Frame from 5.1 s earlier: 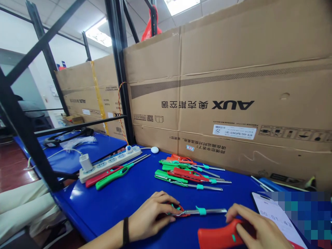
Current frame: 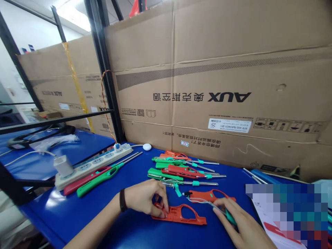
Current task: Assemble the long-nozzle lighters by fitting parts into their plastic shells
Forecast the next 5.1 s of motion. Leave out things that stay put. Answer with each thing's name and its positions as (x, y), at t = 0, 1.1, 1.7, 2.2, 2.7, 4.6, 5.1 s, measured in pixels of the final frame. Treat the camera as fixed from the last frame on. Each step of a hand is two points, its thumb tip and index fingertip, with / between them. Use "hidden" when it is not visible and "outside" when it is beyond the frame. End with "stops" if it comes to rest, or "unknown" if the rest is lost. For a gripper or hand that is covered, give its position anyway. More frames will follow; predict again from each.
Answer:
open red lighter shell half: (177, 215) (178, 219) (178, 219) (178, 219) (178, 219) (182, 222) (181, 232)
metal nozzle with wired igniter: (228, 216) (229, 227) (228, 230) (230, 229) (232, 232) hidden (228, 224)
clear lighter gas tank: hidden (168, 184) (165, 186) (165, 186) (163, 184) (168, 214) (174, 230)
left hand: (167, 219)/(170, 215) (166, 187)/(167, 189) (164, 187)/(164, 184) (164, 188)/(162, 186) (165, 186)/(162, 184) (169, 229)/(172, 215) (177, 244)/(176, 226)
right hand: (216, 209)/(214, 210) (228, 230)/(219, 223) (227, 234)/(214, 223) (227, 233)/(216, 220) (220, 226)/(218, 226) unknown

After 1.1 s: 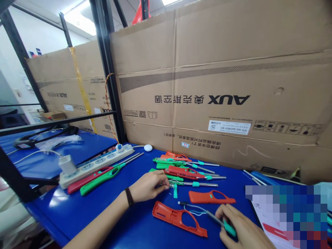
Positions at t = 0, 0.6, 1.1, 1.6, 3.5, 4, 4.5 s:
open red lighter shell half: (177, 219) (177, 219) (177, 219) (177, 219) (182, 221) (181, 232) (184, 227)
clear lighter gas tank: (168, 185) (166, 186) (165, 187) (164, 184) (168, 213) (174, 229) (173, 222)
left hand: (166, 187)/(168, 189) (164, 188)/(164, 185) (164, 188)/(163, 186) (165, 186)/(163, 185) (170, 228)/(172, 214) (177, 242)/(176, 225) (174, 233)/(176, 219)
right hand: (228, 231)/(218, 224) (226, 235)/(214, 224) (226, 233)/(216, 221) (220, 226)/(218, 226) unknown

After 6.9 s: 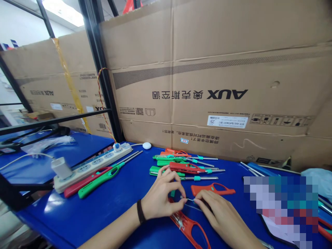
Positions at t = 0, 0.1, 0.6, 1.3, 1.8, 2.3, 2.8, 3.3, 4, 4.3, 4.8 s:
open red lighter shell half: (186, 225) (186, 225) (186, 225) (186, 228) (185, 215) stops
metal nozzle with wired igniter: (223, 220) (223, 220) (227, 222) (228, 222) (257, 240) (255, 238) (254, 236) (252, 235) (244, 229) (243, 228) (240, 227)
left hand: (186, 203)/(185, 199) (187, 207)/(187, 203) (186, 208)/(186, 205) (179, 238)/(182, 221) (182, 228)/(183, 215) (184, 228)/(184, 216) (184, 228)/(184, 216) (184, 229)/(184, 216) (186, 231)/(185, 216) (185, 231)/(184, 216) (185, 231)/(178, 217)
right hand: (198, 201)/(196, 207) (198, 200)/(196, 206) (199, 197)/(197, 202) (196, 206)/(193, 208) (194, 217)/(193, 220) (195, 216)/(193, 219) (195, 215)/(193, 220) (194, 214)/(193, 220) (193, 215)/(191, 220) stops

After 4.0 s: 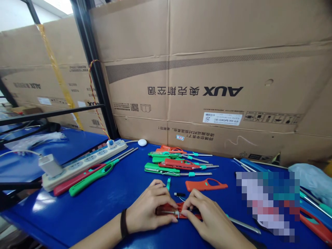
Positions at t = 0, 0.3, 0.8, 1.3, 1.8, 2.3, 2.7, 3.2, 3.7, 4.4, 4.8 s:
open red lighter shell half: (179, 211) (180, 211) (178, 211) (180, 212) (178, 205) stops
metal nozzle with wired igniter: (234, 221) (234, 220) (232, 219) (242, 224) (245, 228) (250, 232) (251, 231) (245, 228) (241, 225) stops
left hand: (179, 225)/(179, 211) (179, 225)/(179, 211) (178, 226)/(173, 212) (178, 227)/(173, 213) (176, 217)/(170, 206) (176, 218)/(172, 203) (177, 218)/(177, 202) (177, 218)/(175, 202) (176, 220)/(178, 201) (176, 219)/(178, 202) (176, 219)/(178, 199)
right hand: (187, 209)/(184, 214) (186, 210)/(184, 215) (186, 211)/(183, 215) (189, 200)/(187, 203) (191, 205)/(188, 208) (190, 206)/(187, 210) (192, 204)/(188, 208) (191, 201)/(188, 206) (190, 199)/(187, 203) (190, 200)/(182, 200) (190, 200)/(182, 200)

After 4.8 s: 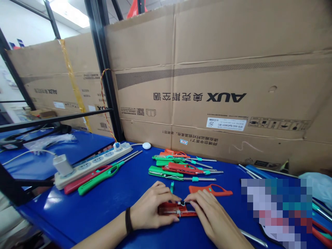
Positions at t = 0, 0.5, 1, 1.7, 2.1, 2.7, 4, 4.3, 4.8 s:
metal nozzle with wired igniter: (245, 233) (243, 233) (242, 232) (243, 232) (247, 234) (227, 209) (238, 219) stops
left hand: (179, 224)/(182, 203) (180, 223)/(182, 206) (179, 221)/(184, 205) (180, 221)/(181, 211) (179, 220)/(184, 207) (180, 221)/(183, 205) (181, 224)/(181, 204) (181, 224)/(182, 205) (181, 225)/(181, 208)
right hand: (193, 204)/(186, 205) (193, 205)/(185, 207) (194, 206)/(184, 207) (195, 205)/(184, 205) (190, 201)/(186, 205) (189, 200)/(185, 203) (192, 212)/(189, 216) (191, 205)/(188, 208) (192, 212)/(189, 217)

